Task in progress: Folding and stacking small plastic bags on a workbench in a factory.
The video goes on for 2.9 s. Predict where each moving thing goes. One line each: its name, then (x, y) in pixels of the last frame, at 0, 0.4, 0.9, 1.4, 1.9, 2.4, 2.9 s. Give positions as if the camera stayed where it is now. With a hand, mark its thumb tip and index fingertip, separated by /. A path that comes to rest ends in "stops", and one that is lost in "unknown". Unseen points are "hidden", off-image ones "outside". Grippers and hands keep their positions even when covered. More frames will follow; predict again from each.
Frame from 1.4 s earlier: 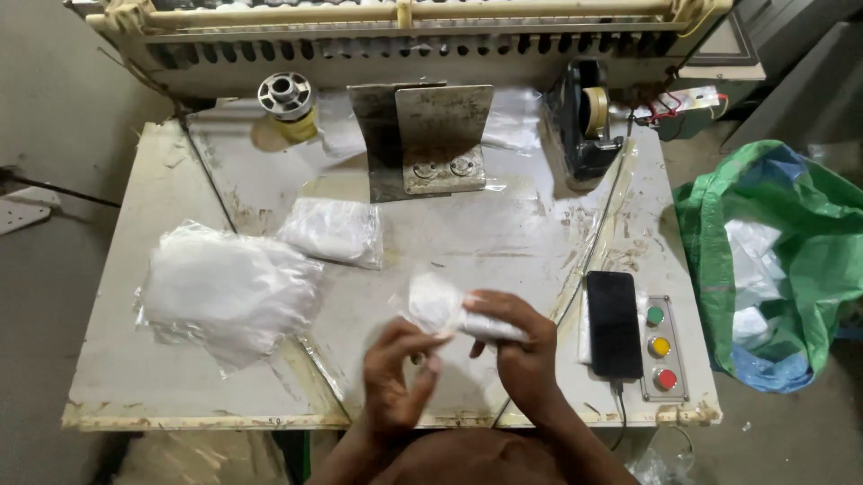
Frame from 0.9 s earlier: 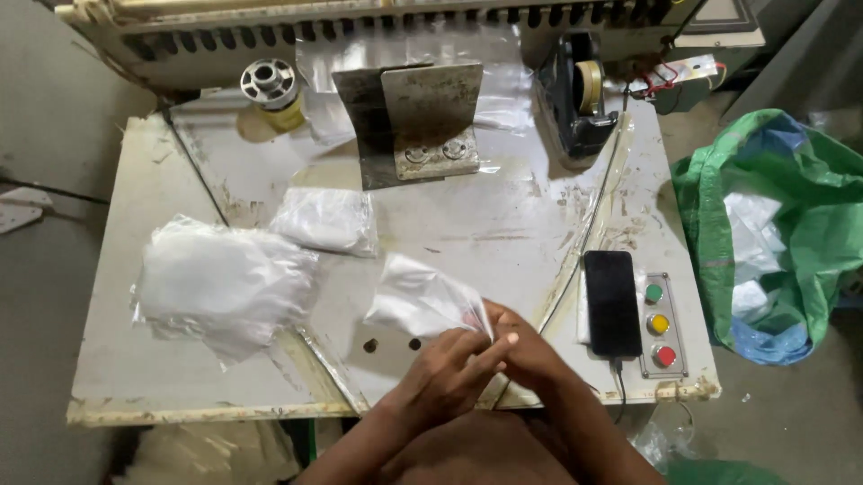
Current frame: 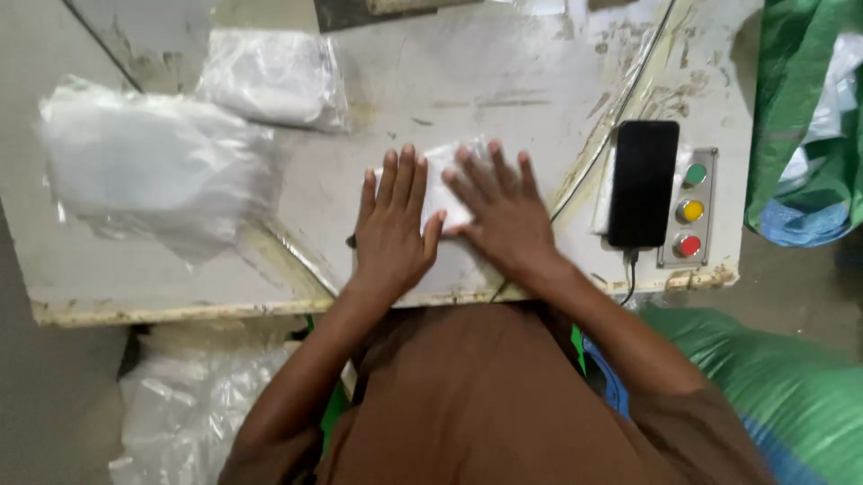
small clear packet of folded plastic bags: (438, 189) (444, 210) (465, 276) (468, 210) (484, 172) (530, 169) (604, 253)
left hand: (445, 211)/(423, 159) (443, 219)/(415, 169) (455, 253)/(452, 229) (447, 163)/(468, 163) (456, 209)/(493, 191) (539, 218)/(535, 205) (591, 250)/(606, 256)
right hand: (440, 230)/(443, 166) (461, 213)/(457, 175) (473, 248)/(464, 239) (490, 155)/(481, 122) outside (570, 158)/(562, 136) (589, 259)/(647, 181)

